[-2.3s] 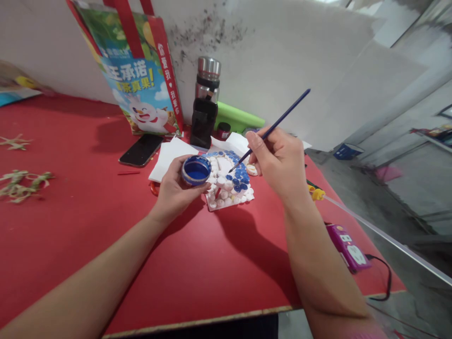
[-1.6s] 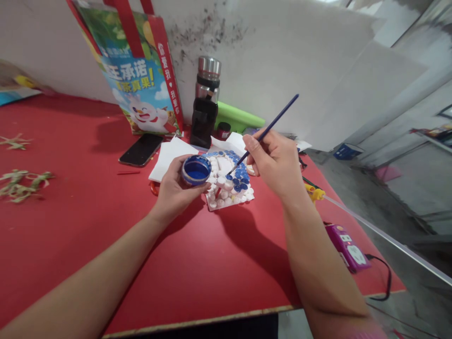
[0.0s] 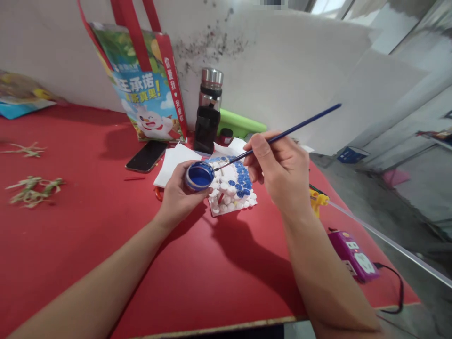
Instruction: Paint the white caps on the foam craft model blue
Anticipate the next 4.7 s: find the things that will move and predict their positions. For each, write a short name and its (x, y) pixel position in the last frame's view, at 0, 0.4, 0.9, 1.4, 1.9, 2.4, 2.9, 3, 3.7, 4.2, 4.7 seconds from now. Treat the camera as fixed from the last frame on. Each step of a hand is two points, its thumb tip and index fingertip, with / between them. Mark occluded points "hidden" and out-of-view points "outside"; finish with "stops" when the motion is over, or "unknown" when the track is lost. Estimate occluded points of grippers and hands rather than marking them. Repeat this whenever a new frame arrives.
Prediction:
blue-handled paintbrush: (277, 137) (245, 151) (240, 154) (252, 147) (259, 145) (262, 142) (261, 142) (256, 144) (263, 141) (261, 142) (257, 145)
right hand: (249, 132)/(248, 152) (216, 154)/(222, 168) (214, 155)/(221, 170) (226, 150)/(234, 169) (230, 146)/(237, 164) (238, 140)/(244, 160) (237, 142)/(243, 161) (237, 142)/(244, 161) (239, 141)/(245, 159) (237, 142)/(244, 159) (234, 143)/(242, 161)

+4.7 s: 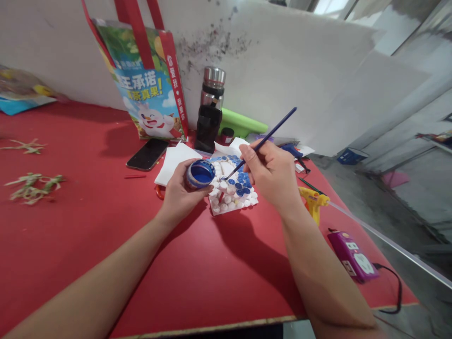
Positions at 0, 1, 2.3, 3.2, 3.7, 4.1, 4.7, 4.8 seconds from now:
blue-handled paintbrush: (261, 144) (270, 139) (268, 140) (263, 143) (265, 141) (263, 142) (259, 144) (259, 143)

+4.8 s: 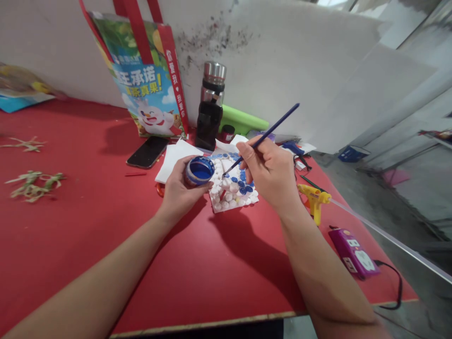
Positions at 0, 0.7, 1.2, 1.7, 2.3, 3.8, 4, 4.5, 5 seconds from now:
blue-handled paintbrush: (261, 139) (260, 140) (263, 139) (265, 138) stops
right hand: (235, 141)/(241, 158) (234, 142)/(240, 159) (239, 139)/(243, 155) (242, 137)/(249, 155) (240, 138)/(247, 157) (245, 134)/(252, 155) stops

